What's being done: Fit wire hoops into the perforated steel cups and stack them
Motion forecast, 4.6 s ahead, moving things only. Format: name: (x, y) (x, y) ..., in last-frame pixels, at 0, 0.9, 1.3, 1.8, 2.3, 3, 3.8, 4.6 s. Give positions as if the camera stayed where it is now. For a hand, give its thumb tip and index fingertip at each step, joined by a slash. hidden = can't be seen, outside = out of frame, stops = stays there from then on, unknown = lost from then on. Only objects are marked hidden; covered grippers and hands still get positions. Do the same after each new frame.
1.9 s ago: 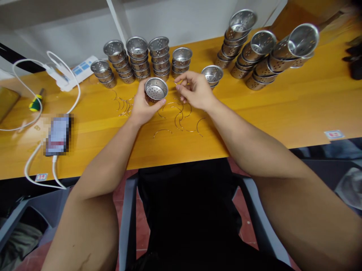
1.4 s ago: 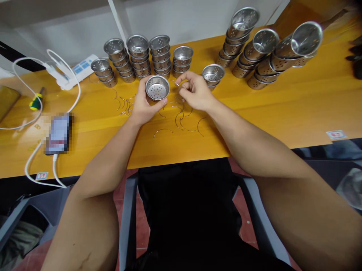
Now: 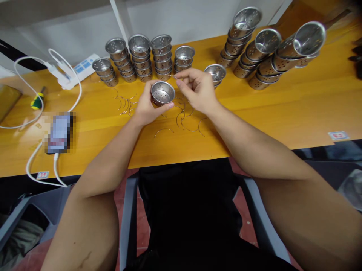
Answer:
perforated steel cup: (163, 93) (167, 97) (163, 98) (162, 97) (163, 96) (162, 95) (167, 95) (216, 66)
thin wire hoop: (174, 81) (168, 98) (166, 99) (167, 99) (164, 98) (163, 97) hidden hidden
left hand: (170, 110)/(161, 84) (178, 116)/(168, 87) (172, 109)/(167, 92) (170, 108)/(167, 90) (173, 111)/(166, 88) (173, 109)/(164, 86) (173, 115)/(164, 84) (171, 107)/(164, 86)
right hand: (170, 81)/(172, 81) (167, 92)/(167, 89) (167, 99)/(171, 97) (169, 103)/(172, 97) (168, 101)/(173, 95) (165, 103)/(168, 88) (162, 110)/(162, 83) (203, 79)/(212, 57)

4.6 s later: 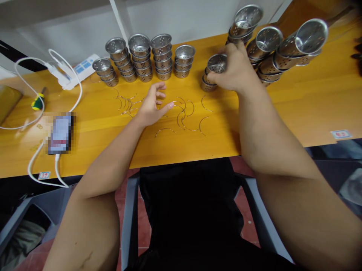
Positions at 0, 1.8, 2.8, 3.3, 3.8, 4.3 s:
perforated steel cup: (185, 54) (184, 44) (166, 85) (169, 79) (179, 82) (181, 84)
perforated steel cup: (183, 65) (182, 58) (161, 93) (159, 92) (160, 85) (159, 85)
perforated steel cup: (182, 73) (183, 68) (156, 100) (156, 101) (155, 97) (154, 97)
left hand: (172, 107)/(164, 85) (170, 104)/(164, 85) (171, 103)/(162, 93) (165, 102)/(162, 92) (169, 99)/(158, 78) (169, 99)/(158, 77)
right hand: (203, 78)/(213, 56) (170, 60)/(191, 50) (161, 91)/(179, 94) (164, 82)/(174, 91) (171, 92)/(176, 65) (176, 90)/(178, 66)

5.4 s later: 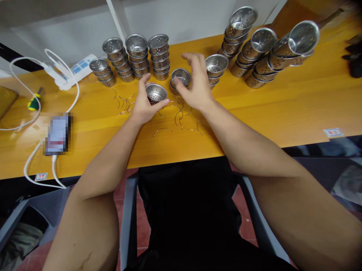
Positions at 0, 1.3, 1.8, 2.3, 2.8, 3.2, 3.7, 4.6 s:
perforated steel cup: (156, 95) (154, 93) (153, 91) (153, 87) (151, 86) (151, 86) (160, 93) (157, 94)
thin wire hoop: hidden hidden (177, 106) (173, 95) (174, 87) (176, 81) (171, 85) (165, 93)
left hand: (166, 106)/(150, 75) (165, 103)/(149, 76) (165, 102)/(148, 72) (164, 103)/(148, 71) (161, 103)/(149, 73) (158, 104)/(150, 77) (166, 110)/(160, 84) (165, 100)/(161, 90)

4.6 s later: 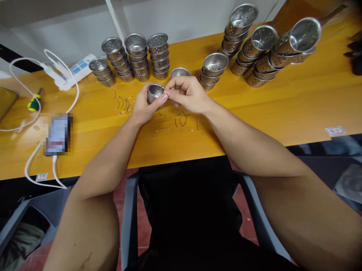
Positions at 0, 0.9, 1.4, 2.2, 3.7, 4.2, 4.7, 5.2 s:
perforated steel cup: (157, 93) (160, 97) (161, 97) (163, 98) (161, 93) (192, 73) (221, 54) (221, 53)
thin wire hoop: (165, 93) (160, 99) (159, 99) (163, 99) hidden hidden hidden hidden
left hand: (165, 99)/(160, 90) (173, 109)/(164, 91) unknown
right hand: (158, 94)/(167, 94) (165, 81)/(165, 86) (164, 90)/(164, 88) (160, 99)/(172, 95) (158, 109)/(156, 84) unknown

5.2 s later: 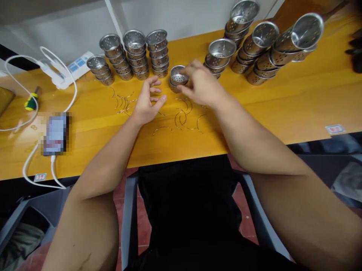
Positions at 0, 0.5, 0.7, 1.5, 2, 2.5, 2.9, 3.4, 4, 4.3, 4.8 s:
perforated steel cup: (176, 87) (173, 89) (165, 86) hidden hidden hidden hidden hidden (173, 84) stops
perforated steel cup: (179, 75) (173, 73) (165, 74) (167, 88) (167, 87) (168, 87) (167, 87) (165, 91) (157, 87) (160, 87) (164, 91)
thin wire hoop: hidden hidden hidden hidden (130, 101) (151, 80) (159, 90) (164, 84) (178, 65) (172, 78) (168, 87)
left hand: (165, 98)/(158, 79) (166, 100)/(158, 80) (167, 102)/(158, 79) (163, 105)/(156, 86) (126, 107)/(126, 105) (151, 82)/(148, 89) (162, 89)/(156, 92) (165, 89)/(160, 95) (167, 96)/(159, 83) (171, 102)/(156, 69) (174, 106)/(163, 83)
right hand: (171, 89)/(180, 82) (169, 84)/(176, 83) (164, 94)/(169, 89) (161, 109)/(161, 78) (161, 107)/(162, 77) (162, 109)/(162, 77) (161, 107)/(160, 74) (160, 87)/(158, 86) (175, 66)/(178, 72) (169, 71)/(170, 80) (164, 85)/(167, 86)

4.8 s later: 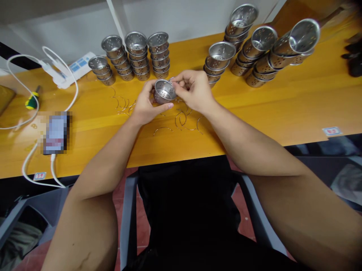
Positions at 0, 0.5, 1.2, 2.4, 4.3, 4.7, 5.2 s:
perforated steel cup: (165, 92) (164, 93) (159, 94) (157, 90) (227, 42) stops
thin wire hoop: (168, 87) (164, 95) (162, 97) (160, 93) hidden hidden hidden
left hand: (174, 106)/(163, 84) (174, 110)/(164, 83) (171, 103)/(165, 90) (169, 102)/(158, 79) (169, 105)/(163, 84) (162, 99)/(157, 80) (165, 98)/(155, 77)
right hand: (165, 85)/(167, 86) (163, 85)/(166, 83) (167, 96)/(169, 94) (164, 94)/(166, 84) (214, 61)/(233, 22) (184, 71)/(182, 64) (170, 97)/(171, 94)

